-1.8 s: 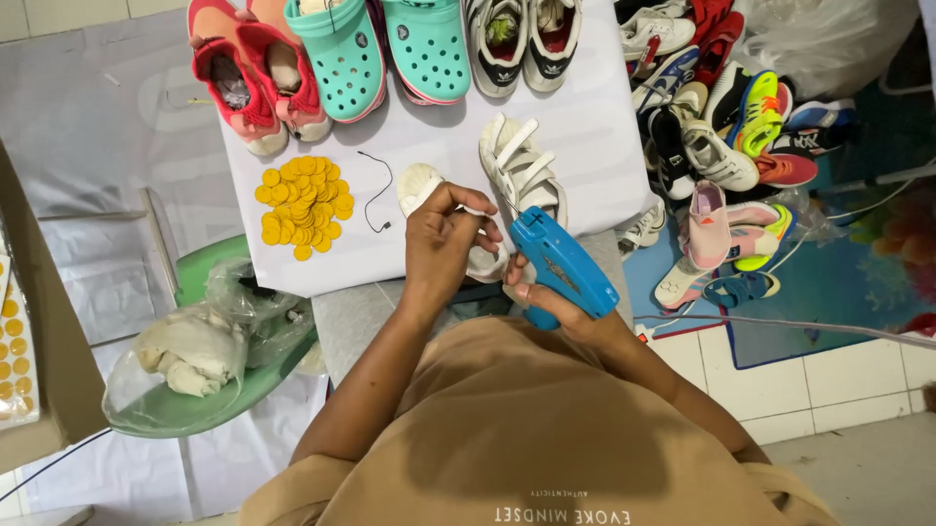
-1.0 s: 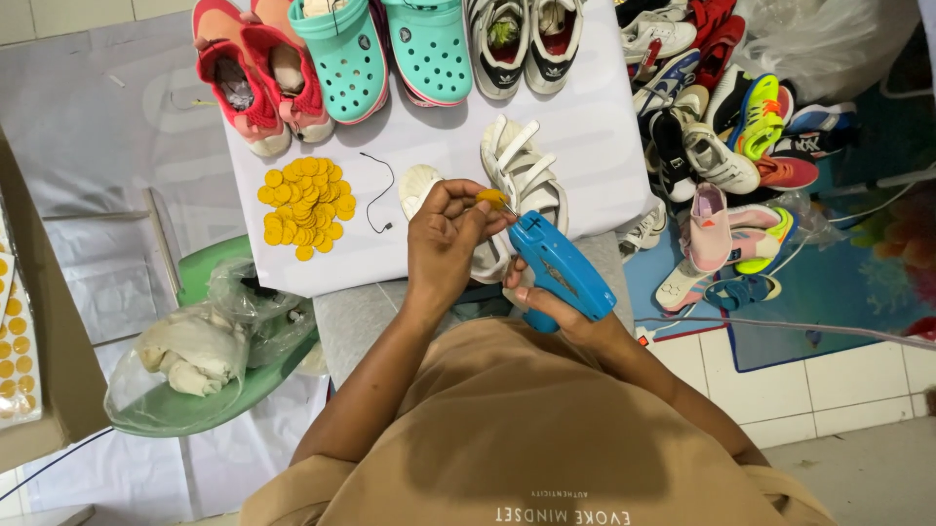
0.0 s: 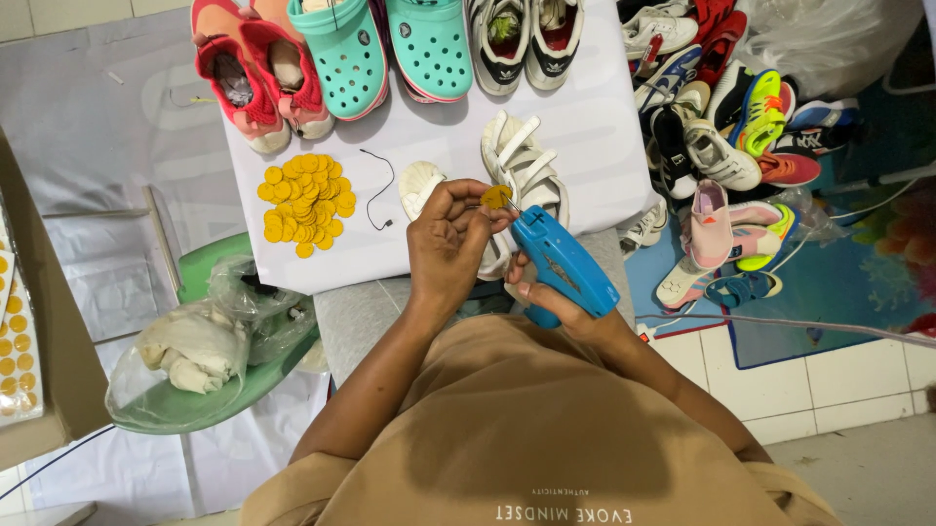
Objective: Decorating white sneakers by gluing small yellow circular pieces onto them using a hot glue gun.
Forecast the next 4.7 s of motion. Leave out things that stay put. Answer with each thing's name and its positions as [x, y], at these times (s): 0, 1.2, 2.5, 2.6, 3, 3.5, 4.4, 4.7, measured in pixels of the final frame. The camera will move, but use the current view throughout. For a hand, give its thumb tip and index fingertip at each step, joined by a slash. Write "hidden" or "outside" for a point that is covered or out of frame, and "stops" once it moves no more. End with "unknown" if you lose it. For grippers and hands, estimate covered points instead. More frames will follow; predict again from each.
blue tagging gun: [562, 267] [559, 262] [546, 282] [542, 281] [533, 292] [552, 285] [554, 273] [548, 283]
round yellow tag: [496, 196] [509, 205] [480, 266] [476, 268] [470, 275] [487, 272] [489, 252] [486, 260]
left hand: [484, 207]/[486, 188] [496, 214]/[503, 207] [479, 265]/[474, 257] [474, 268]/[470, 258] [466, 277]/[468, 269] [479, 274]/[480, 269] [490, 272]/[492, 248] [495, 278]/[489, 244]
right hand: [516, 290]/[517, 267] [524, 283]/[523, 265] [521, 319]/[512, 299] [518, 320]/[510, 300] [513, 328]/[500, 308] [536, 319]/[519, 300] [533, 304]/[520, 291] [524, 313]/[517, 304]

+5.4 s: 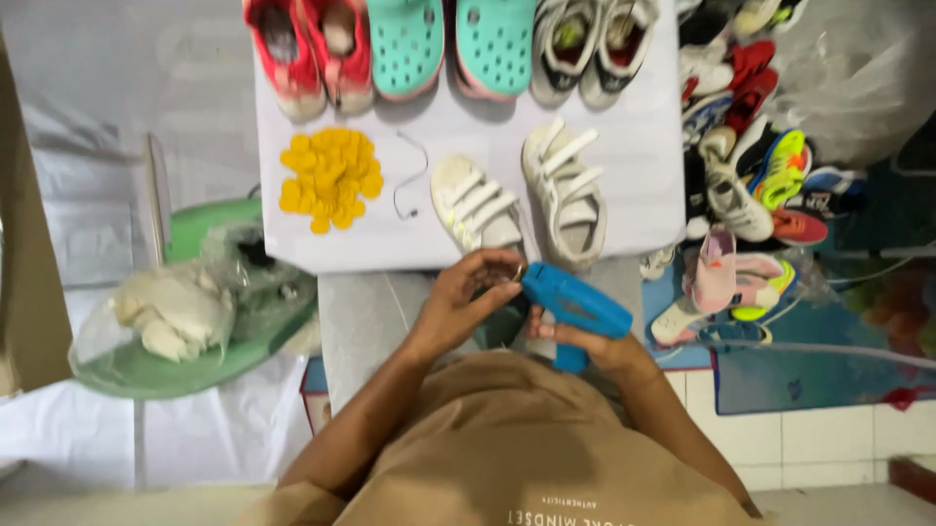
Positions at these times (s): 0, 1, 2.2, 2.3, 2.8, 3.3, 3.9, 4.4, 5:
blue tagging gun: [576, 307] [561, 314] [569, 308] [576, 305] [679, 179] [649, 164] [633, 183] stops
round yellow tag: [519, 273] [487, 246] [514, 264] [490, 240] [445, 244] [439, 238] [433, 238] [431, 244] [447, 252]
thin black string fastener: [415, 175] [415, 175] [415, 175] [415, 175] [415, 175] [415, 175] [415, 175] [437, 176] [518, 258]
left hand: [520, 291]/[517, 258] [477, 245]/[479, 244] [507, 264]/[512, 257] [477, 245]/[480, 231] [434, 246]/[448, 241] [430, 243]/[442, 232] [426, 244]/[435, 231] [424, 245]/[435, 237] [436, 253]/[453, 244]
right hand: [536, 329]/[536, 320] [522, 333]/[522, 318] [526, 322]/[529, 312] [531, 319]/[533, 307] [646, 194]/[668, 174] [640, 189]/[663, 168] [490, 153]/[483, 133] [443, 148]/[441, 140] [520, 260]/[519, 259]

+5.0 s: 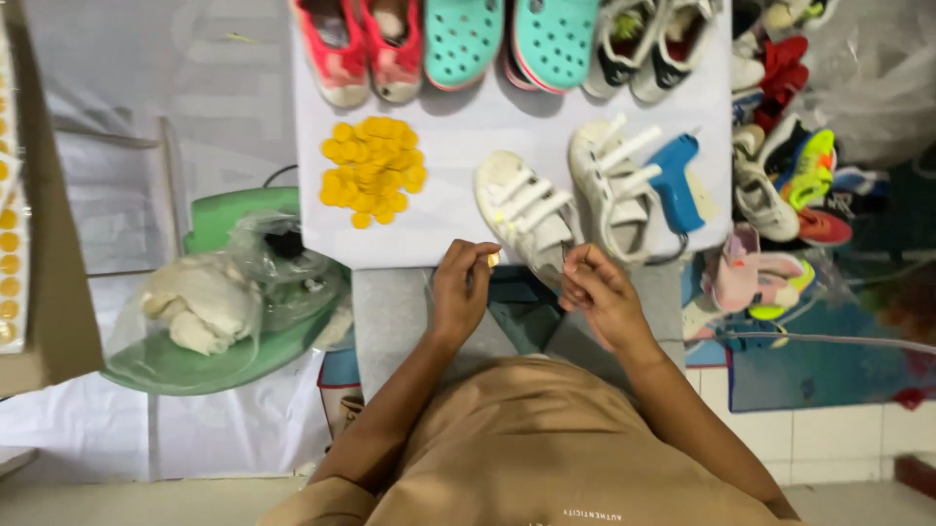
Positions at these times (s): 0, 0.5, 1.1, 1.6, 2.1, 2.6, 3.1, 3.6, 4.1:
round yellow tag: [491, 259] [570, 284] [565, 283] [567, 284] [568, 284] [571, 290] [567, 306] [578, 341] [576, 325]
thin black string fastener: [563, 263] hidden hidden hidden [601, 297] [604, 301] hidden hidden hidden
left hand: [480, 260]/[499, 250] [559, 280]/[575, 271] [574, 288]/[576, 284] [572, 294]/[574, 292] [561, 288]/[559, 267] [573, 293]/[580, 282] [562, 296]/[577, 290] [573, 335]/[576, 319] [565, 316]/[567, 295]
right hand: [568, 266]/[566, 265] [578, 295]/[576, 289] [584, 293]/[581, 298] [574, 303]/[574, 288] [582, 293]/[583, 286] [580, 289]/[585, 288] [575, 299]/[578, 294] [574, 328]/[580, 288] [576, 311]/[581, 304]

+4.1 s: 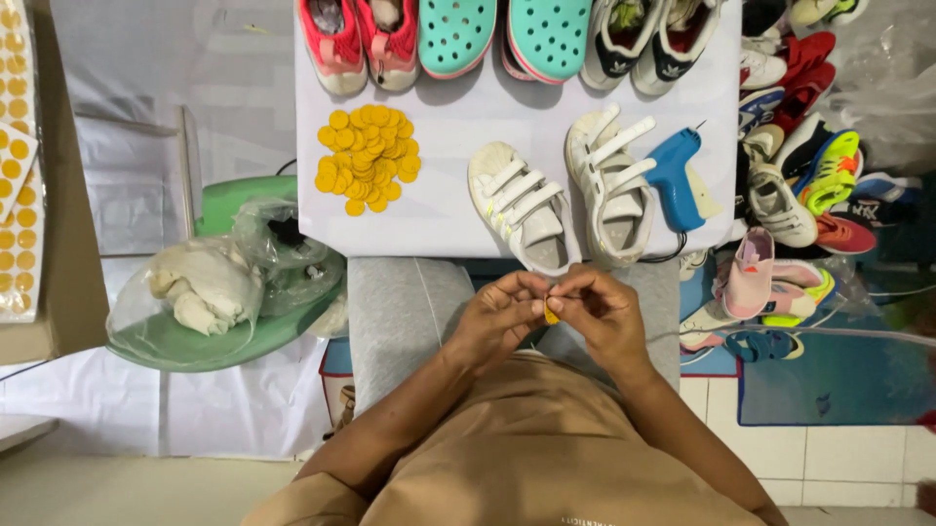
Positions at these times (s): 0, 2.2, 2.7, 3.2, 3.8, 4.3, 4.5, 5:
round yellow tag: [551, 314] [488, 203] [497, 202] [511, 194] [567, 261] [554, 270] [554, 274] [544, 276]
left hand: [542, 305]/[547, 284] [480, 198]/[483, 198] [485, 198]/[487, 198] [499, 189]/[501, 188] [558, 256]/[555, 253] [544, 260]/[550, 257] stops

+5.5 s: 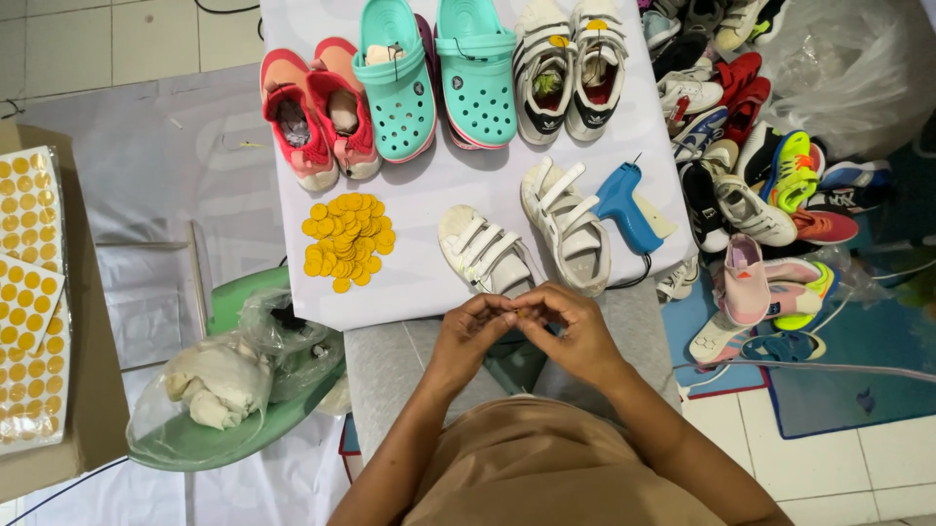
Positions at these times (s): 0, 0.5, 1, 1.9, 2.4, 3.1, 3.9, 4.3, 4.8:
thin black string fastener: hidden hidden hidden hidden hidden [526, 305] [556, 293] [555, 294] [530, 299]
left hand: [520, 320]/[519, 307] [515, 315]/[518, 306] [511, 319]/[514, 315] [513, 315]/[513, 310] [510, 321]/[513, 311] [509, 322]/[510, 313] [499, 322]/[503, 315] [502, 324]/[504, 311] [509, 320]/[510, 312]
right hand: [521, 321]/[512, 306] [526, 311]/[514, 297] [522, 323]/[515, 314] [523, 313]/[519, 311] [524, 317]/[520, 317] [540, 296]/[534, 298] [636, 244]/[632, 252] [629, 248]/[623, 246] [532, 305]/[527, 287]

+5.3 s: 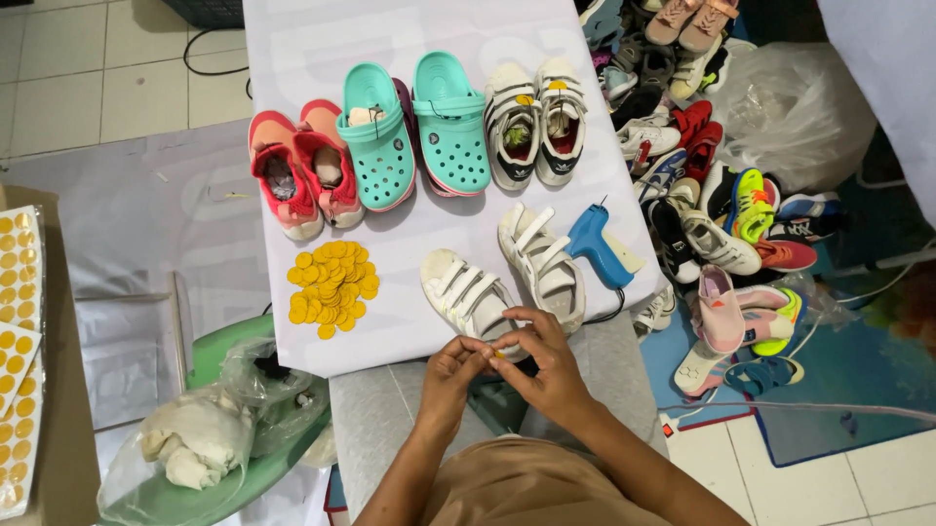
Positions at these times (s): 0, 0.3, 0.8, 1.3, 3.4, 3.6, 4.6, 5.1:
round yellow tag: [497, 354] [489, 362] [500, 359] [489, 366] [497, 360] [498, 355] [476, 351] [476, 360]
left hand: [485, 355]/[489, 350] [485, 352]/[490, 350] [497, 357]/[495, 349] [488, 354]/[492, 351] [492, 359]/[492, 351] [487, 363]/[488, 351] [472, 350]/[466, 341] [470, 350]/[463, 341]
right hand: [494, 363]/[493, 349] [497, 359]/[497, 352] [507, 347]/[504, 344] [487, 364]/[489, 348] unknown

